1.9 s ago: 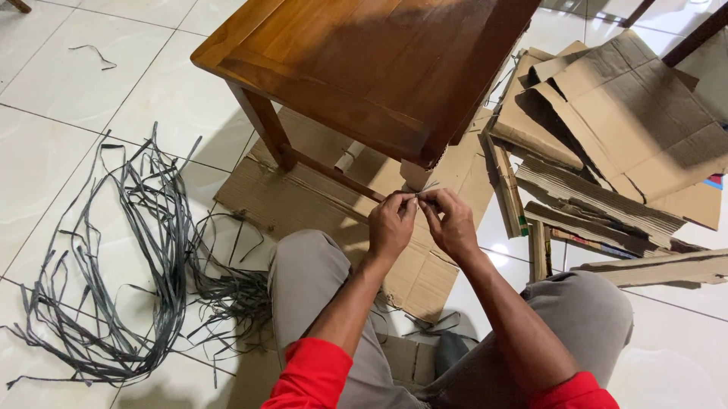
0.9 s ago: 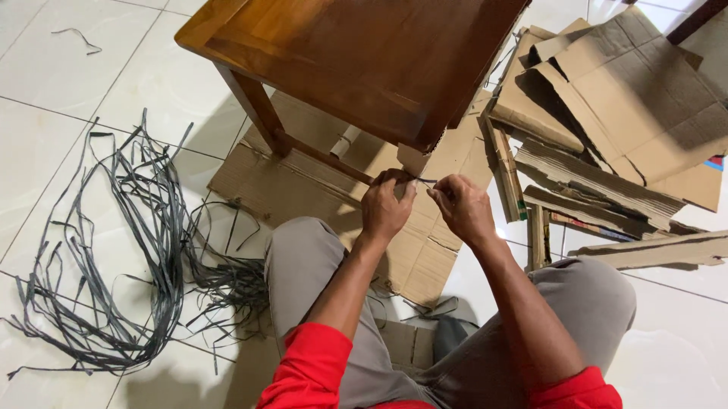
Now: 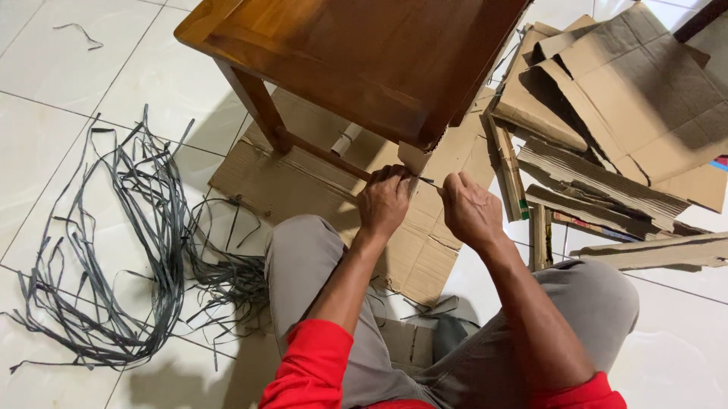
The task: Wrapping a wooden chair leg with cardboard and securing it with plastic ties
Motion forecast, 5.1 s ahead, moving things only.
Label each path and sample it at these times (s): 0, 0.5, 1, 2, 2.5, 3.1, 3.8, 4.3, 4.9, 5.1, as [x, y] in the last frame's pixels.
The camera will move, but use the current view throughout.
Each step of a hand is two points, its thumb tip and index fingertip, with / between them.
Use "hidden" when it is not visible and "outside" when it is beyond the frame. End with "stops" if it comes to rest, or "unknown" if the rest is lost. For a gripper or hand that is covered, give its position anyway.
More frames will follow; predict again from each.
black plastic tie: hidden hidden hidden [365, 265] [378, 232] [400, 214] [394, 229] [401, 214] [473, 167] [456, 159]
left hand: [407, 181]/[406, 177] [404, 186]/[401, 183] [367, 204]/[371, 199] [334, 218]/[343, 215] [369, 237]/[376, 228] [363, 218]/[366, 221] [379, 226]/[379, 229] [377, 212]/[375, 216] [361, 174]/[355, 178] [381, 171]/[376, 172]
right hand: [442, 193]/[453, 195] [432, 208]/[439, 209] [419, 238]/[423, 238] [373, 271]/[373, 269] [384, 238]/[379, 227] [435, 215]/[435, 213] [404, 228]/[401, 214] [420, 219]/[424, 221] [487, 174]/[493, 174] [469, 167]/[470, 168]

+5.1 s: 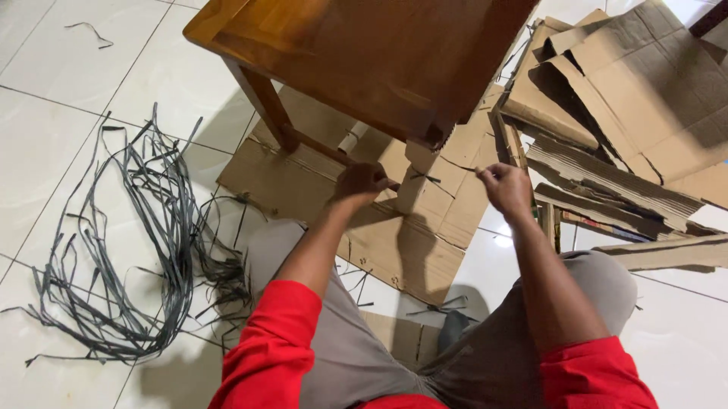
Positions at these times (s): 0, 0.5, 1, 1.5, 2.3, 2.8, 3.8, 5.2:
black plastic tie: [465, 168] [443, 173] [407, 181] [413, 211] stops
left hand: [388, 181]/[383, 182] [408, 178]/[406, 180] [391, 187]/[388, 189] [413, 206]/[406, 207] [416, 211]/[414, 209] [413, 220]/[413, 214] [412, 218]/[413, 214] [407, 211]/[407, 213]
right hand: [479, 177]/[480, 177] [436, 178]/[443, 184] [446, 186]/[445, 188] [426, 215]/[426, 218] [409, 233]/[409, 235] [420, 213]/[420, 209] [425, 230]/[423, 231] [418, 221]/[416, 215]

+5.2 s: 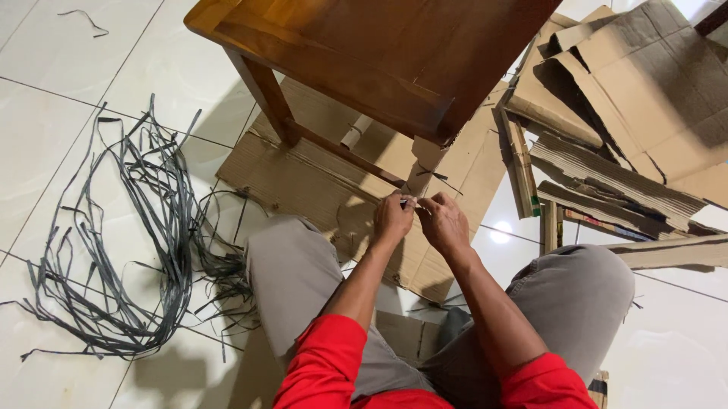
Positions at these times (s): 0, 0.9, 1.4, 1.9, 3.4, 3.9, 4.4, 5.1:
right hand: [420, 211]/[418, 204] [420, 205]/[419, 204] [421, 203]/[422, 199] [420, 211]/[416, 204] [442, 187]/[446, 190] [442, 188]/[444, 192] [444, 187]/[445, 191] [451, 186]/[454, 189]

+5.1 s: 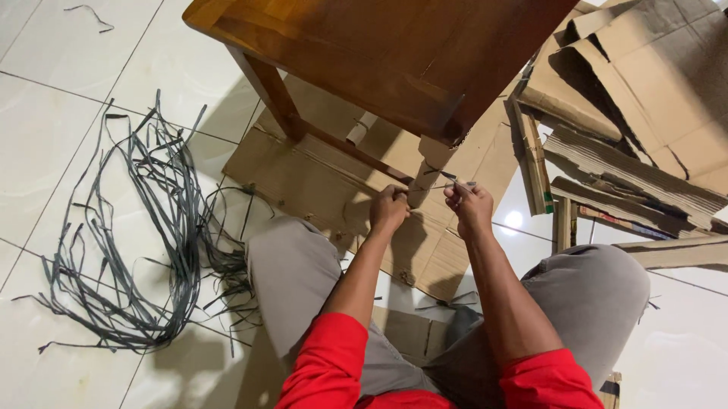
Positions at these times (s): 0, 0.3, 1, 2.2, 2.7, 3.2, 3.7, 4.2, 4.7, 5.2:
left hand: [402, 198]/[406, 196] [421, 204]/[426, 202] [418, 211]/[424, 208] [416, 197]/[417, 195] [419, 194]/[414, 198] [421, 196]/[420, 200] [422, 192]/[417, 198] [420, 198]/[419, 199] [420, 195]/[418, 196] [419, 201]/[421, 197]
right hand: [457, 182]/[460, 185] [448, 193]/[451, 195] [424, 197]/[427, 197] stops

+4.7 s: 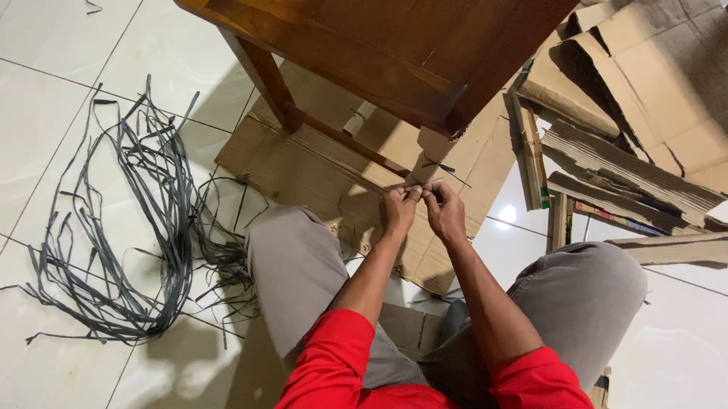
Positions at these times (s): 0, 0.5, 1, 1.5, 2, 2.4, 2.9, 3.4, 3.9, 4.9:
black plastic tie: hidden hidden hidden hidden hidden hidden hidden [340, 254] [336, 239] [384, 213]
left hand: [419, 191]/[417, 191] [418, 197]/[420, 193] [416, 195]/[414, 194] [411, 190]/[410, 186] [408, 187]/[408, 184] [388, 189]/[387, 187] [345, 210]/[351, 204] [313, 223]/[320, 215] [316, 221]/[320, 215] [356, 192]/[356, 192]
right hand: [424, 195]/[423, 191] [426, 195]/[423, 192] [425, 194]/[423, 190] [437, 189]/[444, 185] [447, 189]/[456, 188] [456, 197]/[458, 196] [391, 242]/[389, 240] [365, 263]/[358, 257] [348, 239]/[348, 237] [394, 220]/[396, 224]

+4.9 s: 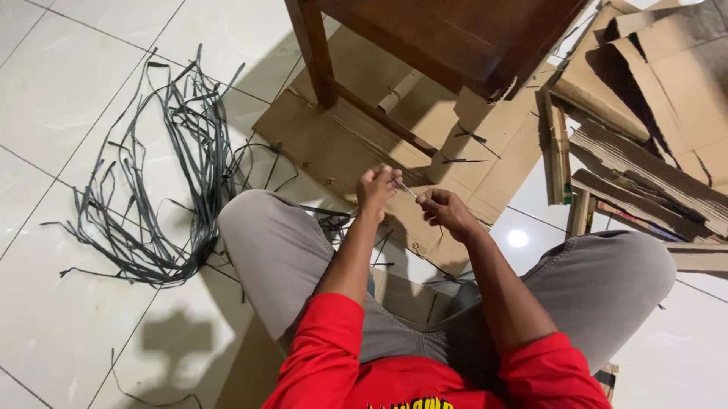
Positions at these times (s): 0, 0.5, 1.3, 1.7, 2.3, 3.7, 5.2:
black plastic tie: [409, 191] [413, 198] [366, 220] [363, 222] [363, 220] [392, 190] [441, 191]
left hand: [385, 168]/[384, 168] [375, 170]/[379, 174] [307, 195]/[307, 194] [343, 247]/[344, 252] [340, 218]/[350, 217] [387, 191]/[387, 187] [409, 169]/[401, 176]
right hand: [418, 198]/[420, 203] [442, 207]/[444, 211] [384, 231]/[388, 229] [383, 222]/[386, 221] [383, 228]/[383, 228] [396, 176]/[396, 184] [463, 203]/[458, 214]

